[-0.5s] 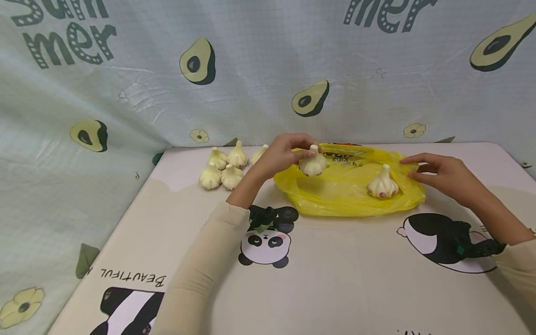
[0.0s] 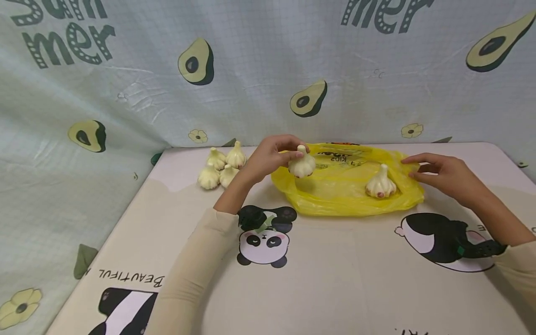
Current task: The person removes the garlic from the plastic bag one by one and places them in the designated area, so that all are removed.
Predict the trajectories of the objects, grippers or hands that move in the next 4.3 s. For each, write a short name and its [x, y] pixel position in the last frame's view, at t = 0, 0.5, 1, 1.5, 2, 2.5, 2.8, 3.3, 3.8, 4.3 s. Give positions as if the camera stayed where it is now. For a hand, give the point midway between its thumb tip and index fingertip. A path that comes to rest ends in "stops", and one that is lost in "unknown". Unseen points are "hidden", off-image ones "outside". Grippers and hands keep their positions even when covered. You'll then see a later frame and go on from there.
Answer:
white garlic bulb: [301, 164] [287, 166] [273, 168] [262, 175] [256, 176] [253, 175] [251, 175] [252, 177] [257, 177] [259, 177]
left hand: [302, 153] [286, 155] [273, 157] [262, 164] [255, 165] [251, 164] [249, 164] [253, 165] [258, 166] [260, 167]

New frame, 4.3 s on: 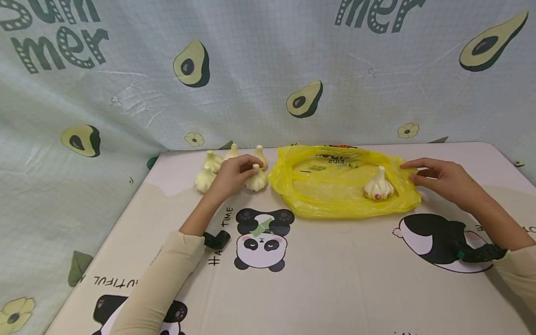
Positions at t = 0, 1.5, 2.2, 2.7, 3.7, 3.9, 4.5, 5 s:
white garlic bulb with a pink spot: [379, 186] [379, 186] [379, 186] [379, 186] [379, 186] [378, 188] [376, 177] [367, 169]
left hand: [257, 169] [274, 155] [314, 158] [346, 158] [380, 177] [380, 178] [377, 165] [368, 157]

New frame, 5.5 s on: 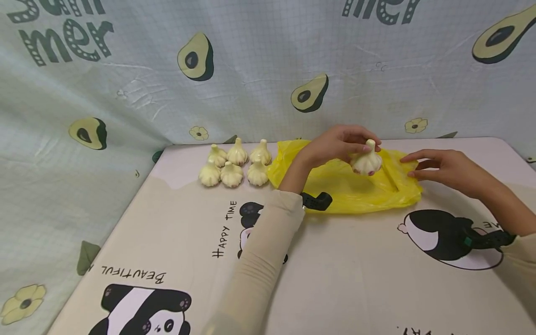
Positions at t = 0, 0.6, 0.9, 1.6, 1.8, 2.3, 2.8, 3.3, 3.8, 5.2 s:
white garlic bulb with a pink spot: [367, 160] [347, 169] [332, 169] [293, 174] [287, 173] [278, 168] [258, 173] [240, 183] [226, 187] [206, 192]
left hand: [371, 148] [354, 158] [337, 158] [294, 160] [288, 160] [275, 155] [255, 160] [237, 171] [223, 175] [201, 180]

